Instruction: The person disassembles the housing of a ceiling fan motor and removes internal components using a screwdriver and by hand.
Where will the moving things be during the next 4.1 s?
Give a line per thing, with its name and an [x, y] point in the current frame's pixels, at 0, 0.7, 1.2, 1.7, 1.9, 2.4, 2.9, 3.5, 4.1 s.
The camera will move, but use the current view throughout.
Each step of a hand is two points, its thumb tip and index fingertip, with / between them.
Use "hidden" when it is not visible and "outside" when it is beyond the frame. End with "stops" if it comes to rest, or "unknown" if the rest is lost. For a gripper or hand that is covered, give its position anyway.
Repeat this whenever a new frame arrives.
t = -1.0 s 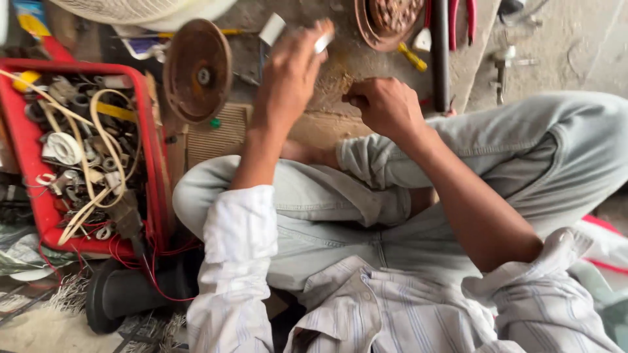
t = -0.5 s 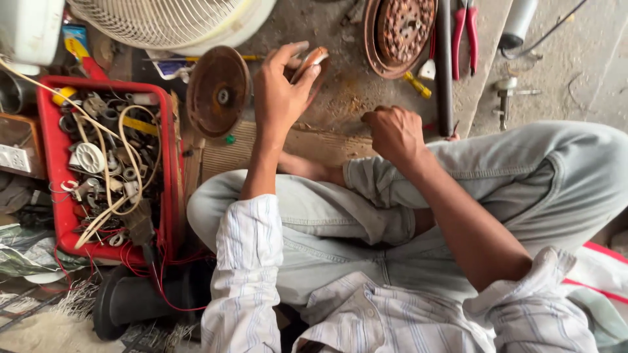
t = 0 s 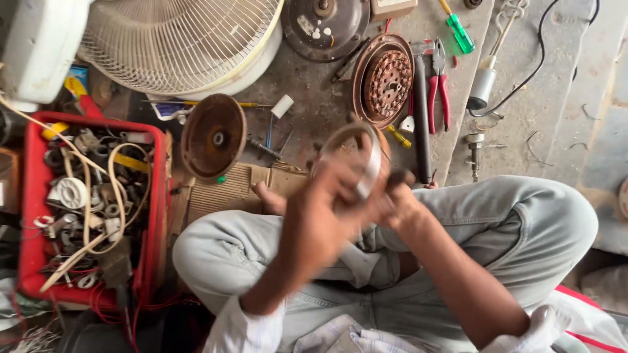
metal rotor ring: [348, 167] [502, 162] [490, 135] [303, 173] [279, 186] [294, 170] [328, 152] [304, 166] [125, 243]
fan motor housing with copper-wound stator: [385, 81] [385, 81] [377, 73] [47, 337] [92, 308] [168, 241] [228, 205] [183, 228] outside
left hand: [380, 201]/[357, 175] [324, 90]/[328, 92] [377, 65]/[400, 61] [263, 147]/[299, 119] [268, 156]/[293, 128] [265, 158]/[283, 129] [258, 174]/[274, 138] [218, 196]/[232, 156] [126, 234]/[129, 193]
right hand: [376, 184]/[334, 125] [597, 170]/[482, 111] [579, 154]/[506, 88] [315, 221]/[293, 122] [291, 234]/[253, 156] [298, 216]/[262, 139] [347, 161]/[341, 140] [344, 191]/[337, 171] [375, 160]/[369, 156]

